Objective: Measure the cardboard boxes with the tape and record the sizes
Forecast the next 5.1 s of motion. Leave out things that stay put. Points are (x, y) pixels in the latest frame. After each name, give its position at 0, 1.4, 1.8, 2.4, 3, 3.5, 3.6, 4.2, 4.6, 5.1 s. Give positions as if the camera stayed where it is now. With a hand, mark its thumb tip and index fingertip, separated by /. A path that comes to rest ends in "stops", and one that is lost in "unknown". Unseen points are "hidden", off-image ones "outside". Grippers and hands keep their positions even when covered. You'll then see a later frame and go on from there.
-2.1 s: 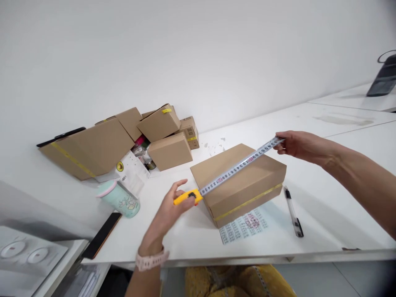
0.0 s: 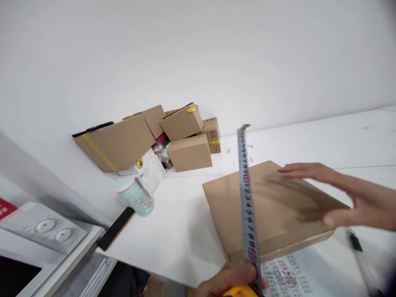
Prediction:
cardboard box with yellow tape stripe: (272, 213) (256, 207) (256, 207) (257, 205) (252, 180) (250, 191) (249, 192) (232, 189) stops
yellow tape measure: hidden (274, 275) (231, 262) (190, 250) (223, 221) (258, 214) (257, 209) (260, 216) (250, 262) (228, 246)
right hand: (307, 224)/(278, 184) (240, 164)/(236, 164) (239, 167)/(234, 169) (320, 211)/(300, 189) (264, 148)/(266, 155) (268, 168)/(256, 175) (265, 166)/(254, 178) (247, 183)/(246, 194) (248, 179)/(248, 187) (245, 177)/(241, 185)

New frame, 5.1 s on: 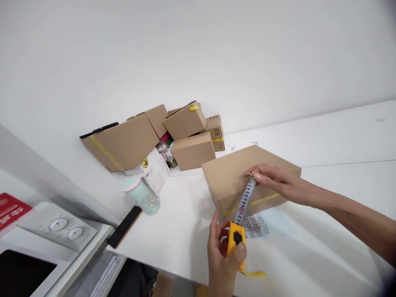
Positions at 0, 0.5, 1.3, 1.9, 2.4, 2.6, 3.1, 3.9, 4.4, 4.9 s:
cardboard box with yellow tape stripe: (247, 181) (247, 181) (269, 177) (260, 191) (264, 195) stops
yellow tape measure: (236, 243) (260, 269) (200, 189) (226, 207) (257, 228) (255, 227) (257, 246) (282, 268) (287, 277) (288, 276)
left hand: (244, 241)/(215, 210) (267, 271)/(260, 239) (202, 178)/(203, 176) unknown
right hand: (253, 173)/(248, 182) (259, 178)/(252, 185) (293, 154)/(294, 141) (279, 163)/(270, 149) (258, 159)/(241, 149) (249, 154)/(240, 155) (243, 146)/(246, 150) (244, 159)/(241, 163) (244, 163)/(242, 165) (244, 163)/(241, 165)

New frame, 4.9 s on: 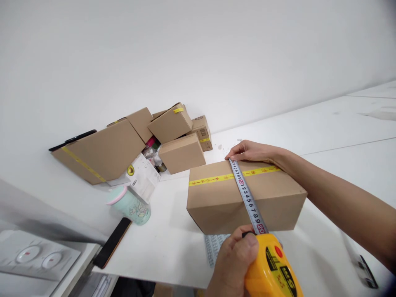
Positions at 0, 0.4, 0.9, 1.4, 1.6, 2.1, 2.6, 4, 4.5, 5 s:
cardboard box with yellow tape stripe: (246, 196) (246, 196) (246, 196) (242, 182) (233, 153) (234, 168) (232, 169) (233, 168) (233, 168) (269, 167)
yellow tape measure: (272, 267) (270, 272) (212, 286) (181, 232) (189, 212) (203, 210) (183, 164) (237, 150) stops
black and clear pen: (357, 258) (357, 258) (357, 258) (357, 258) (357, 258) (357, 258) (357, 258) (342, 244) (390, 220) (345, 184)
left hand: (255, 231)/(267, 232) (271, 262)/(263, 238) (205, 273)/(190, 220) (174, 216)/(182, 198) (190, 206)/(188, 181) (208, 204)/(206, 189) (192, 161)/(174, 144) (253, 268)/(237, 228) outside/(267, 249) outside/(285, 244)
right hand: (229, 162)/(227, 164) (240, 145)/(236, 144) (301, 195)/(286, 184) (281, 169)/(264, 160) (274, 166)/(269, 133) (261, 178)/(265, 154) (260, 181)/(261, 164) (338, 223)/(335, 226) (369, 193)/(381, 205) (323, 162)/(314, 171)

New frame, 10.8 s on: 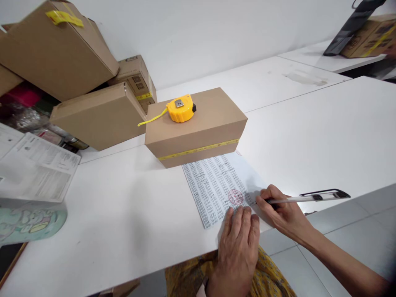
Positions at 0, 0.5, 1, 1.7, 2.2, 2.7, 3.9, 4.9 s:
black and clear pen: (303, 197) (303, 198) (303, 199) (303, 198) (303, 198) (303, 196) (306, 196) (310, 206)
left hand: (254, 233)/(255, 216) (253, 234)/(255, 216) (254, 235)/(255, 216) (254, 234)/(255, 216) (255, 234)/(255, 216) (255, 234)/(255, 216) (254, 233)/(255, 216) (236, 227)/(239, 212)
right hand: (255, 196)/(266, 206) (257, 196)/(266, 206) (255, 196)/(265, 206) (257, 197)/(265, 207) (257, 197)/(266, 206) (257, 197)/(266, 207) (258, 195)/(266, 206) (283, 175)/(276, 171)

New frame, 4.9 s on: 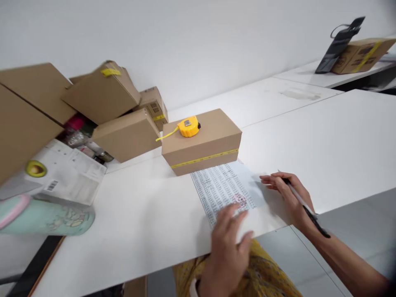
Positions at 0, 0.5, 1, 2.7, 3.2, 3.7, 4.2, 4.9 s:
cardboard box with yellow tape stripe: (202, 143) (202, 143) (201, 142) (204, 141) (209, 154) stops
yellow tape measure: (189, 126) (189, 126) (189, 126) (189, 126) (189, 126) (192, 137) (253, 220) (245, 234)
black and clear pen: (303, 204) (275, 152) (259, 151) (256, 148) (290, 190) (263, 182) stops
left hand: (238, 221)/(239, 208) (162, 158)/(170, 153) (172, 165)/(171, 159) unknown
right hand: (276, 177)/(273, 175) (247, 138)/(241, 143) (237, 142)/(232, 146) (239, 149)/(235, 150) (258, 168)/(253, 165) (257, 171)/(250, 163) (270, 215)/(240, 185) (266, 247)/(241, 213)

